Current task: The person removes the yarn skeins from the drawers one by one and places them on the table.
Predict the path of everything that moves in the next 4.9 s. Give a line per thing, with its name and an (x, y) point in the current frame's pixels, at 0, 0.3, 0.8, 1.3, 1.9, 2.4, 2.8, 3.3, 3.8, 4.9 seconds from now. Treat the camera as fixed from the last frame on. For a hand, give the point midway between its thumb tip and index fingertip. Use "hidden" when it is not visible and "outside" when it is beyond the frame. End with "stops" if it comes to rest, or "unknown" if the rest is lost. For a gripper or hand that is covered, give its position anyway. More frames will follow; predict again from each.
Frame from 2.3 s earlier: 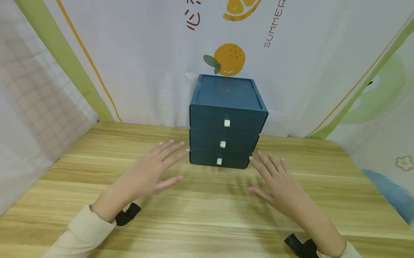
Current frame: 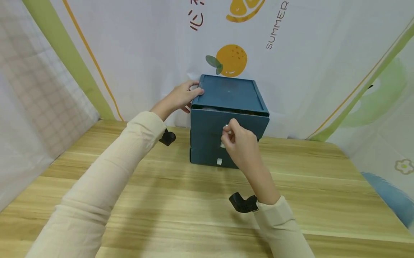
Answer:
blue plastic drawer with white knob: (229, 124) (230, 130) (231, 139) (229, 148) stops
white yarn skein: hidden (213, 132) (213, 132) (213, 132) (213, 132) (213, 132) (207, 133) (209, 132) (215, 125) (293, 147)
right hand: (222, 133) (223, 140) (224, 150) (221, 161) (227, 132) (218, 127) (216, 136) (223, 139) (227, 133) (302, 162)

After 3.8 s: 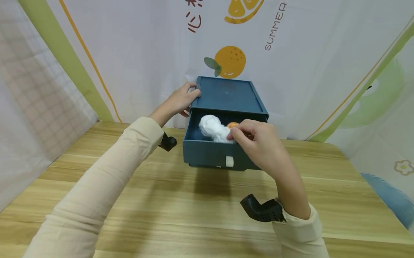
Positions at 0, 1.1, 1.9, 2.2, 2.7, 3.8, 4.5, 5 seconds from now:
white yarn skein: (218, 130) (298, 150) (284, 205) (284, 207) (281, 201) stops
orange yarn skein: (235, 127) (235, 127) (235, 127) (235, 127) (235, 127) (235, 127) (239, 134) (237, 136)
right hand: (228, 136) (304, 163) (286, 215) (279, 217) (278, 205) (273, 137) (238, 140) (249, 153)

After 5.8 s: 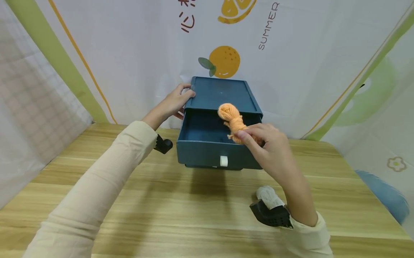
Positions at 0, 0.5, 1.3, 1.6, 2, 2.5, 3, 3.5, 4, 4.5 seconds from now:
orange yarn skein: (236, 124) (263, 117) (297, 150) (297, 165) (287, 186) (284, 197) (287, 197) (296, 200) stops
right hand: (236, 136) (264, 130) (300, 162) (300, 175) (290, 191) (286, 205) (286, 205) (287, 194) (265, 189) (221, 169)

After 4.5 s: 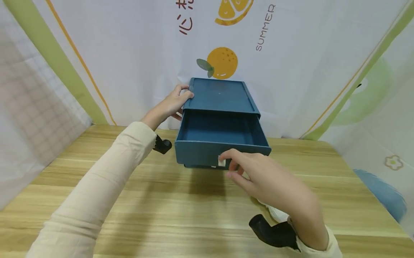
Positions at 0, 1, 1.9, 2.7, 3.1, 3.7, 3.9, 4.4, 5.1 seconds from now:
blue plastic drawer with white knob: (223, 151) (222, 151) (221, 135) (221, 123) stops
right hand: (219, 169) (216, 167) (216, 146) (217, 133) (217, 133) (216, 147) (213, 148) (211, 148) (211, 153)

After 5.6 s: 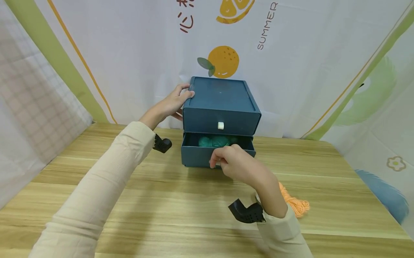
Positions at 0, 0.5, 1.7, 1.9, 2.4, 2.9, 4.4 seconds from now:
blue plastic drawer with white knob: (218, 156) (219, 166) (219, 172) (219, 172) (218, 176) stops
teal green yarn skein: (214, 142) (214, 142) (214, 142) (214, 142) (214, 142) (214, 142) (213, 165)
right hand: (213, 165) (216, 177) (219, 161) (219, 162) (216, 171) (217, 161) (216, 164)

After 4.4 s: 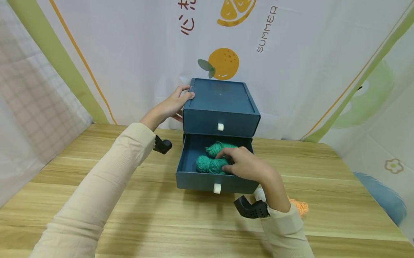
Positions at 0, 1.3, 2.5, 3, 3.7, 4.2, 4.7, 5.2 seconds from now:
teal green yarn skein: (213, 166) (291, 171) (298, 190) (300, 193) stops
dark green yarn skein: (219, 149) (219, 149) (219, 149) (219, 149) (219, 149) (219, 149) (225, 155) (224, 164)
right hand: (216, 165) (297, 168) (303, 192) (302, 173) (260, 153) (230, 150) (220, 153) (220, 163)

